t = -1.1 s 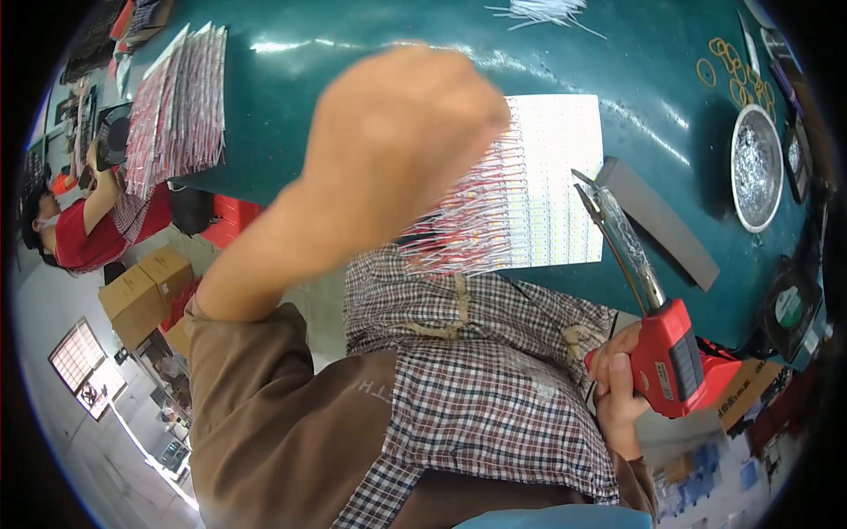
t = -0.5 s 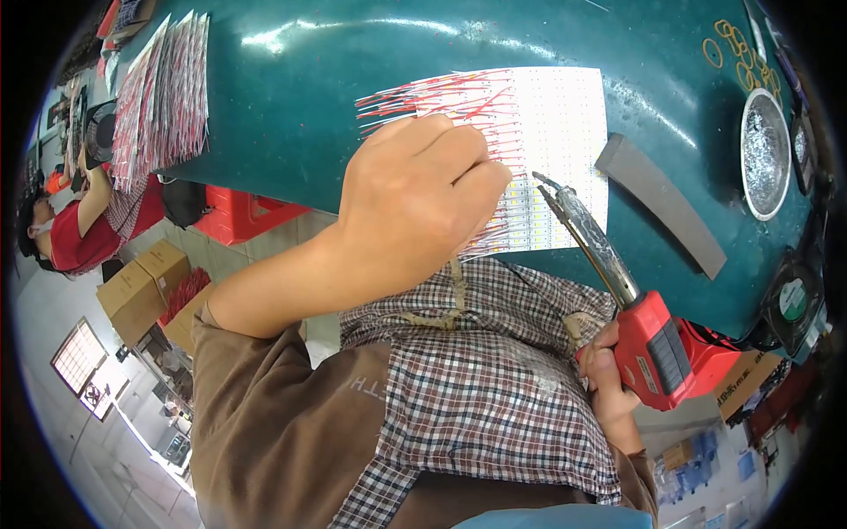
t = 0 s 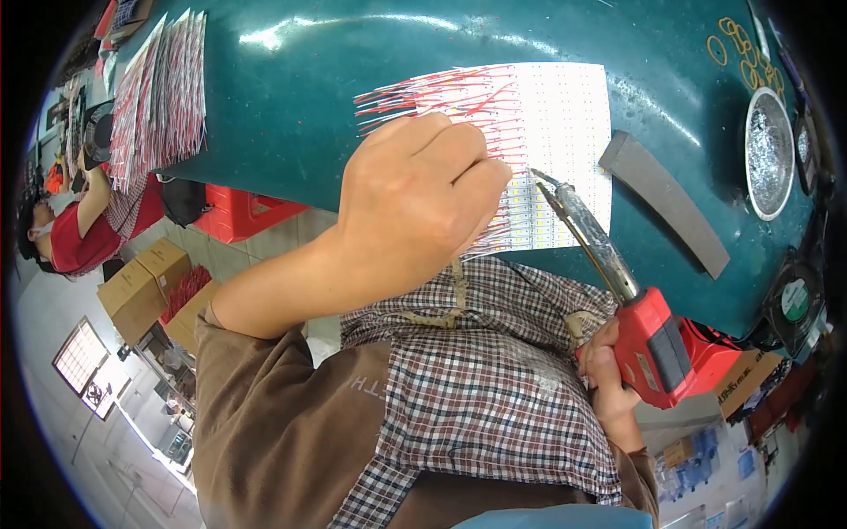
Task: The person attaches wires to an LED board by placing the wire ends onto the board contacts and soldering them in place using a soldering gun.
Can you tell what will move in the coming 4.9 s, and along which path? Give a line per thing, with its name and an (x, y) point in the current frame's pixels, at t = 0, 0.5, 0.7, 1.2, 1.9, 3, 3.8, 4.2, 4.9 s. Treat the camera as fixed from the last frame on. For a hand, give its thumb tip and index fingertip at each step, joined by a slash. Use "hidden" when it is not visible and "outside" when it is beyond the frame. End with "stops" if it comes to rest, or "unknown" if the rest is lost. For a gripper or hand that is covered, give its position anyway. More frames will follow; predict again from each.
red soldering gun: (639, 311) (652, 317) (653, 318) (641, 321) (652, 320) (659, 310) (699, 305) (688, 284) (703, 320)
small bunch of red wires: hidden hidden hidden hidden hidden outside (527, 123) (576, 250) (531, 196)
left hand: (478, 184)/(498, 175) (464, 182)/(482, 172) (464, 181)/(482, 170) (492, 187)/(502, 179) (489, 189)/(505, 181) outside (502, 80)/(494, 94) (564, 257)/(556, 266) (487, 198)/(513, 188)
right hand: (593, 347)/(599, 342) (602, 351)/(608, 343) (607, 352)/(610, 344) (595, 356)/(601, 342) (604, 356)/(610, 353) (615, 342)/(619, 337) (637, 330)/(640, 320) (601, 320)/(627, 286) (632, 358)/(656, 308)

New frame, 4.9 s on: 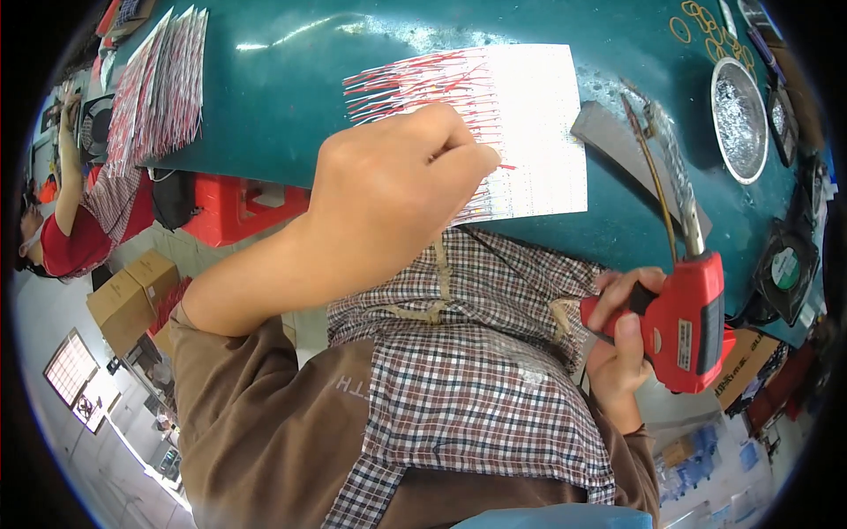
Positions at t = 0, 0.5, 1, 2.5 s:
red soldering gun: (691, 278) (635, 299) (624, 291) (627, 302)
right hand: (622, 324)/(641, 274) (585, 340)/(597, 306) (583, 331)/(587, 320) (584, 340)/(589, 328)

